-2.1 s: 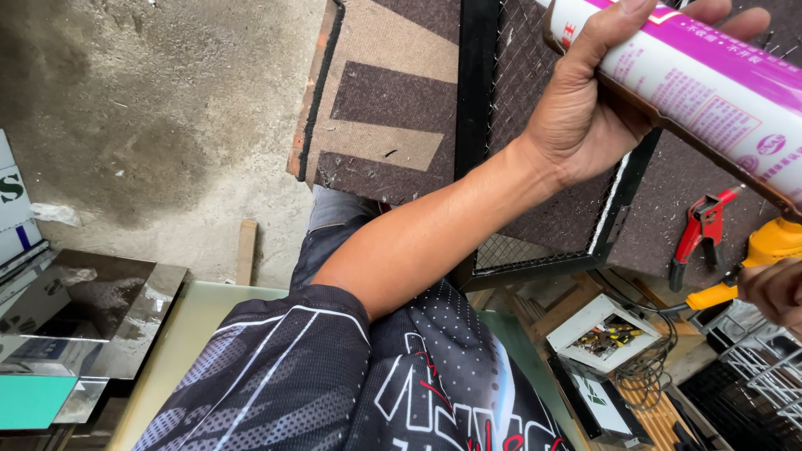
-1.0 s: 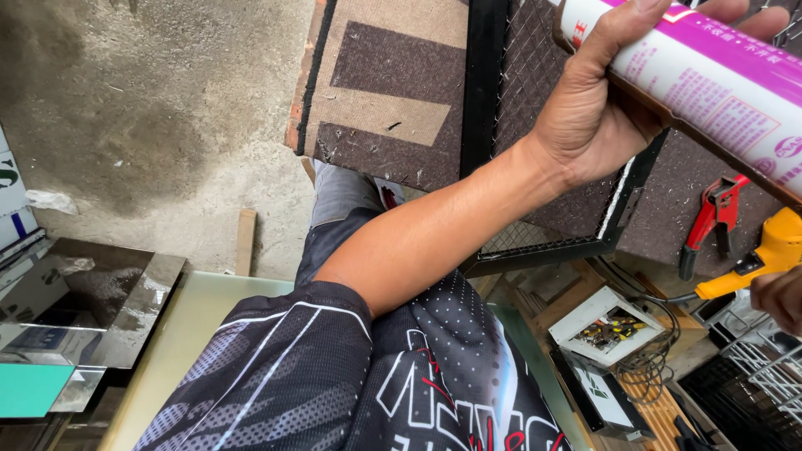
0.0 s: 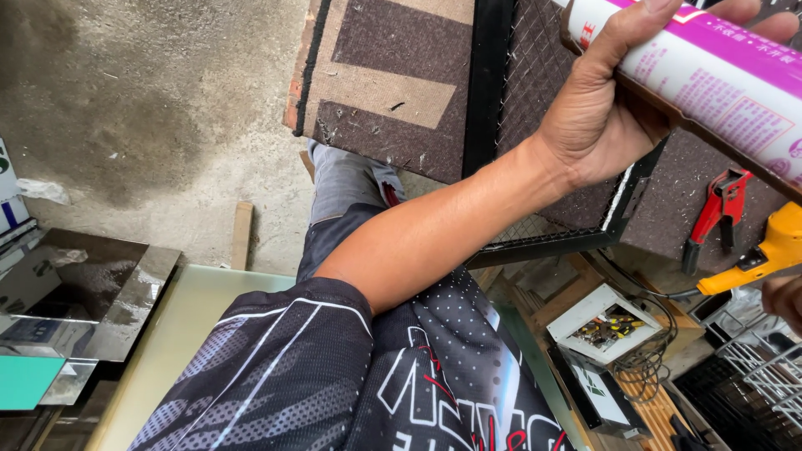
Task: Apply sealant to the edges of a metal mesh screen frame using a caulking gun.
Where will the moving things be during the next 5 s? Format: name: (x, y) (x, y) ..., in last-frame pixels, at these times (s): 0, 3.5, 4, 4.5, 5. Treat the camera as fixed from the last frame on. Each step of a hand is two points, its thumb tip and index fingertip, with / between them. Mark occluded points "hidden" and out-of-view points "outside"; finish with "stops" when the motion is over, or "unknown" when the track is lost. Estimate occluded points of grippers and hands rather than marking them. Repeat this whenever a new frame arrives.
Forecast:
caulking gun with white and purple sealant tube: (734, 95) (701, 138) (696, 153) (709, 161) (725, 187)
left hand: (641, 39)/(717, 43) (621, 91)/(664, 82) (611, 110)/(653, 101) (608, 93)/(657, 87) (617, 118)/(684, 114)

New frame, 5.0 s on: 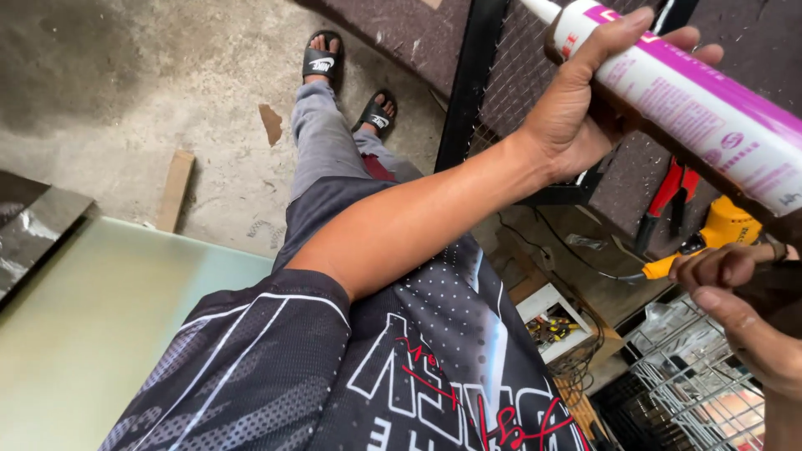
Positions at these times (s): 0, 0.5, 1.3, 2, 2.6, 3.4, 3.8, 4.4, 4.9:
caulking gun with white and purple sealant tube: (714, 120) (703, 132) (686, 160) (670, 175) (665, 199) (655, 218) (648, 224) (642, 232) (632, 244)
left hand: (628, 36)/(684, 48) (618, 62)/(678, 61) (610, 84)/(664, 89) (595, 111)/(649, 112) (583, 134)/(641, 132) (577, 154)/(627, 155) (569, 166)/(622, 166) (559, 190)/(619, 183) (555, 195)/(615, 190)
right hand: (701, 296)/(736, 295) (699, 300)/(730, 294) (693, 321)/(715, 318) (677, 331)/(700, 331) (673, 346)/(698, 345) (666, 360)/(691, 363) (664, 365)/(686, 372) (672, 377)/(682, 369) (657, 386)/(672, 386)

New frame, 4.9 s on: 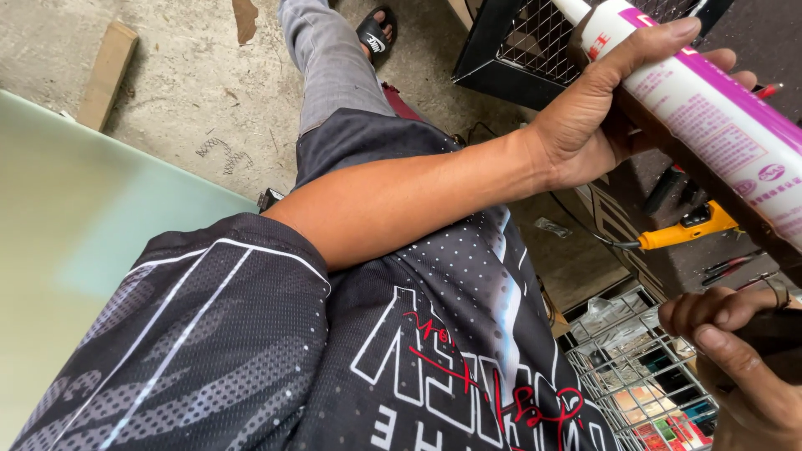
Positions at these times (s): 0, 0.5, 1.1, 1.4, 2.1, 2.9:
caulking gun with white and purple sealant tube: (737, 143) (721, 157) (697, 174) (690, 182) (677, 195) (684, 160)
left hand: (668, 44)/(726, 70) (653, 59)/(707, 88) (624, 84)/(680, 106) (615, 93)/(671, 113) (594, 107)/(652, 127) (595, 113)/(642, 126)
right hand: (707, 336)/(730, 336) (691, 344)/(717, 347) (672, 349)/(697, 352) (669, 354)/(693, 358) (679, 361)/(696, 352) (694, 329)/(689, 294)

